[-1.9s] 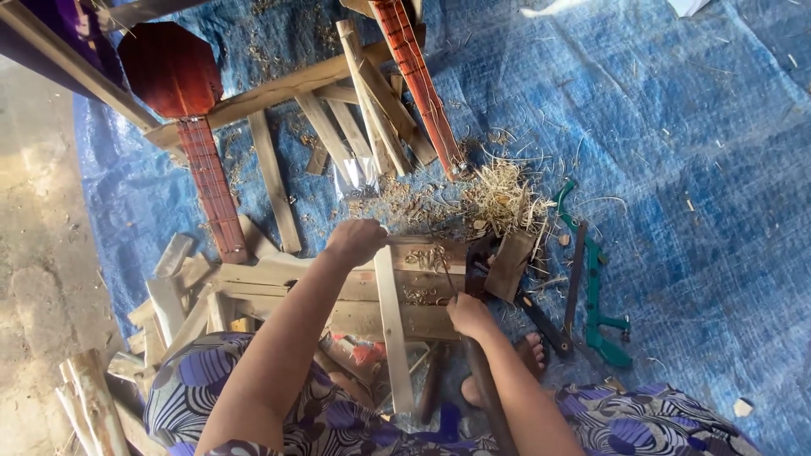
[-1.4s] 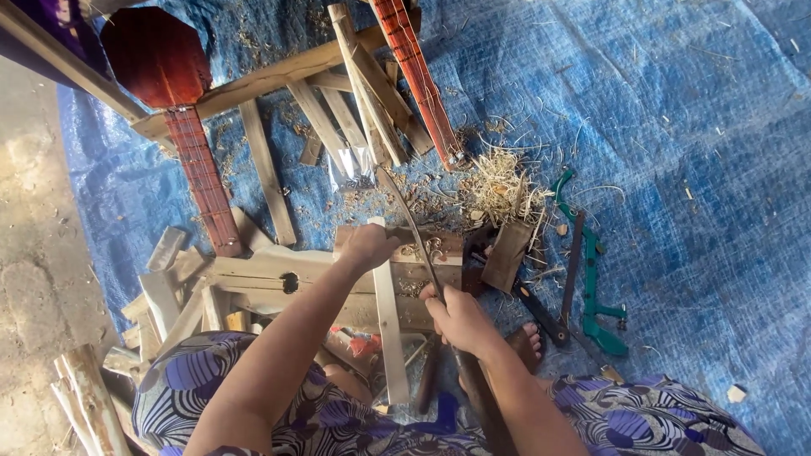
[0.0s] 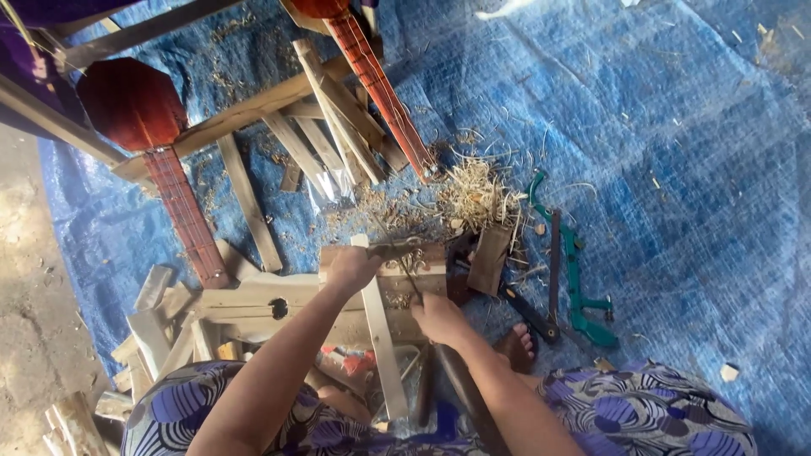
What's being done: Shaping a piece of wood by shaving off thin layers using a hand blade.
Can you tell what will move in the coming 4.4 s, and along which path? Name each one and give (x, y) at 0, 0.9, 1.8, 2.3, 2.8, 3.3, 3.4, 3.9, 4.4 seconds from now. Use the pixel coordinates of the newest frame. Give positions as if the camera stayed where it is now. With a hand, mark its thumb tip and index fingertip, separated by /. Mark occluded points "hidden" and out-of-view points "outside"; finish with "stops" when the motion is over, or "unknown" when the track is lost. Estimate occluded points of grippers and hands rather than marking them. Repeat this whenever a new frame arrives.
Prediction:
long-handled curved blade: (417, 290) (435, 286) (431, 283) (429, 282) (430, 284) (433, 283) (435, 288) (439, 290) (432, 292)
left hand: (373, 256)/(366, 269) (369, 258)/(360, 261) (363, 253)/(357, 255) (362, 250)/(356, 253) (361, 252)/(357, 254) (362, 253)/(360, 251) (364, 254)/(361, 253) (359, 257)/(358, 252) (357, 247)/(356, 244)
right hand: (414, 300)/(422, 306) (434, 299)/(434, 307) (429, 293)/(428, 304) (426, 293)/(427, 309) (429, 292)/(430, 312) (432, 290)/(434, 301) (436, 296)/(436, 308) (442, 302)/(442, 314) (434, 303)/(434, 313)

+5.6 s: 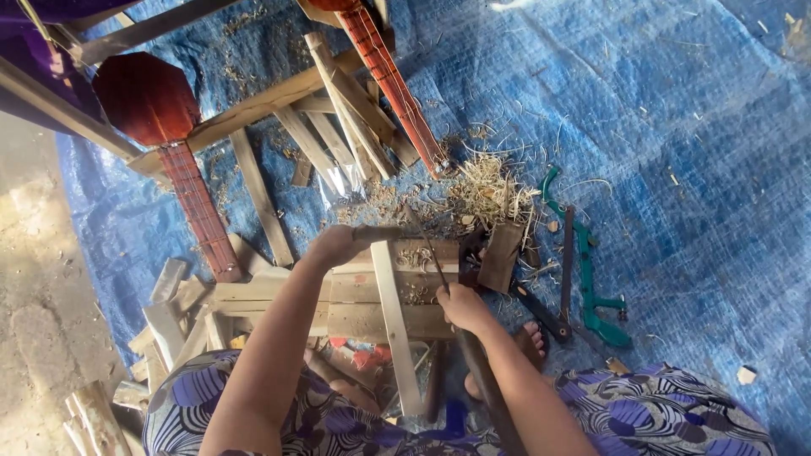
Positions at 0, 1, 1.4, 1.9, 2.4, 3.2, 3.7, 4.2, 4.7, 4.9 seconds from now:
long-handled curved blade: (444, 280) (440, 276) (443, 279) (443, 279) (437, 275) (446, 284) (442, 284) (447, 319) stops
flat tapered piece of wood: (373, 233) (400, 252) (402, 253) (400, 250) (400, 250) (419, 221) (430, 237) (426, 254) (423, 230) (424, 232)
left hand: (368, 242)/(360, 247) (392, 265)/(388, 279) (393, 265)/(388, 281) (397, 269)/(385, 282) (399, 265)/(387, 280) (371, 234)/(381, 226) (378, 249)/(386, 238) (392, 261)/(398, 237) (379, 225)/(381, 196) (375, 223)/(380, 198)
right hand: (443, 289)/(442, 307) (435, 282)/(439, 303) (440, 291)/(442, 305) (439, 294)/(441, 302) (438, 284)/(440, 299) (442, 300)/(442, 298) (440, 295)/(445, 292) (505, 249)/(476, 249) (485, 262)/(481, 238) (482, 267)/(483, 237)

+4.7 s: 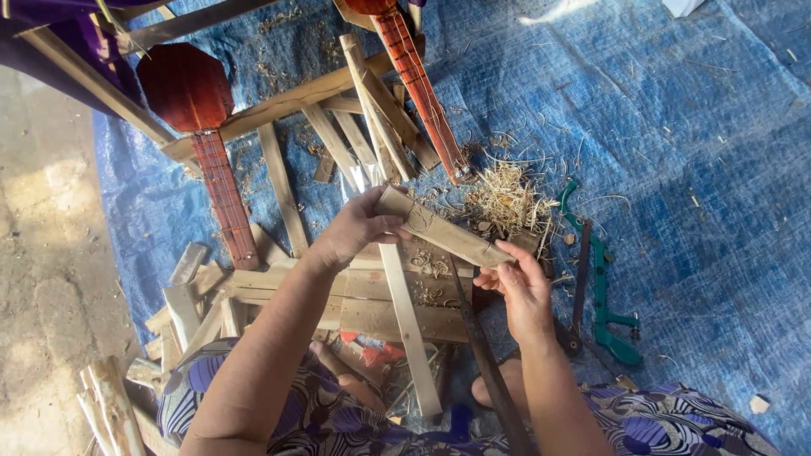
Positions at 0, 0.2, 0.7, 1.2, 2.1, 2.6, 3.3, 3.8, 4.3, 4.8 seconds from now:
long-handled curved blade: (468, 314) (468, 314) (468, 314) (462, 288) (454, 283) stops
flat tapered piece of wood: (444, 231) (445, 232) (459, 260) (436, 252) (433, 257) (437, 258) (443, 258) stops
left hand: (401, 222)/(404, 194) (398, 220)/(404, 195) (455, 284)/(460, 243) (442, 271)/(444, 245) (441, 269)/(431, 247) stops
right hand: (503, 267)/(500, 243) (499, 272)/(503, 242) (467, 279)/(475, 255) (446, 298)/(462, 281) (447, 298)/(465, 280) (445, 297)/(455, 271) (449, 298)/(458, 268) (447, 303)/(457, 269) (448, 302)/(461, 273) (450, 304)/(463, 275)

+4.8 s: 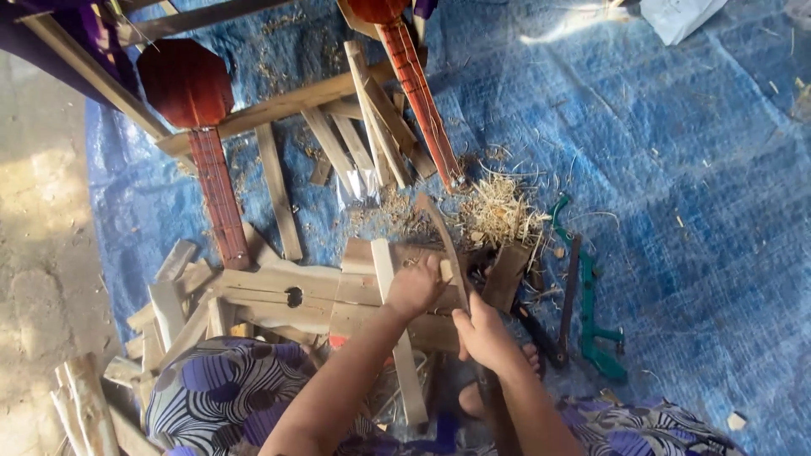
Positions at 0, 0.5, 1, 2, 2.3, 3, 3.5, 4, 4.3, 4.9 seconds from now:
left hand: (444, 285)/(435, 261) (445, 290)/(431, 275) (447, 294)/(436, 269) (451, 292)/(436, 275) (454, 290)/(437, 274) (449, 285)/(444, 253) (449, 288)/(437, 263) (437, 288)/(445, 280) (438, 282)/(445, 277) (461, 294)/(445, 259)

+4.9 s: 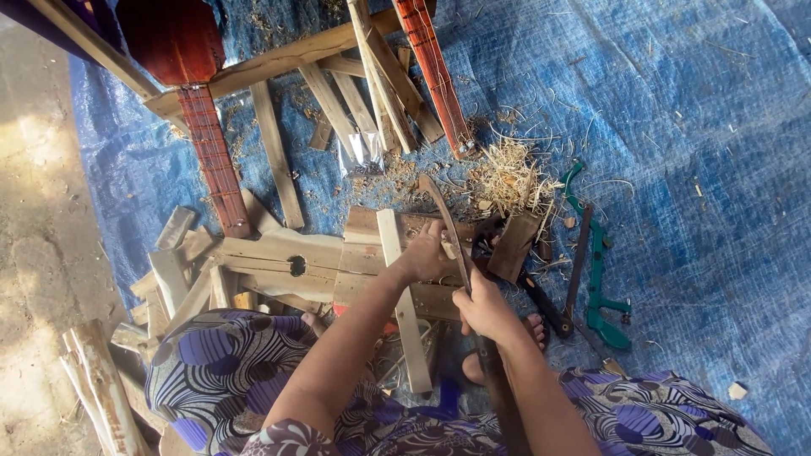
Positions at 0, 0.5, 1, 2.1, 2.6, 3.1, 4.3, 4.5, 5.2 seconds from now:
long-handled curved blade: (464, 275) (467, 273) (467, 272) (476, 268) (477, 269) (466, 267) (464, 276) (465, 275) (477, 265)
flat tapered piece of wood: (446, 248) (451, 248) (451, 247) (445, 246) (449, 247) (438, 236) (426, 211) (423, 208) (421, 216)
left hand: (463, 268)/(446, 231) (467, 263)/(453, 243) (462, 262)/(451, 241) (448, 264)/(430, 242) (455, 258)/(458, 247) (442, 254)/(441, 249) (448, 244)/(443, 223) (447, 240)/(444, 224) (406, 223)/(398, 217)
right hand: (456, 296)/(464, 251) (456, 296)/(464, 254) (459, 294)/(466, 254) (467, 284)/(478, 258) (464, 280)/(478, 253) (457, 290)/(472, 257) (462, 293)/(467, 272) (464, 294)/(469, 274) (473, 281)/(468, 274)

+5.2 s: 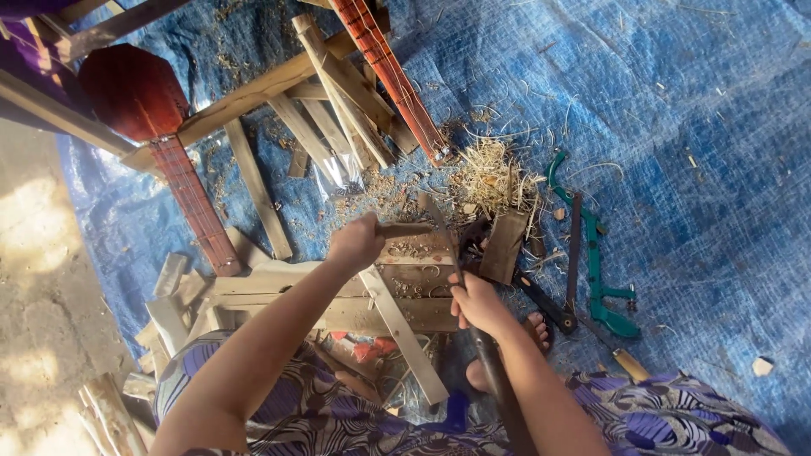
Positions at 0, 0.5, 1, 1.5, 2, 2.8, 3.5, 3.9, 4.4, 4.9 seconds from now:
long-handled curved blade: (459, 272) (431, 268) (429, 264) (427, 269) (427, 270) (427, 271) (425, 272) (421, 272) (427, 271) (439, 268)
right hand: (455, 289)/(452, 283) (434, 281)/(439, 272) (426, 275)/(435, 286) (426, 282)/(432, 276) (426, 281)/(431, 286) (428, 285)/(434, 289) (423, 284)/(433, 295) (420, 284)/(431, 296) (427, 280)/(432, 297) (436, 282)/(441, 286)

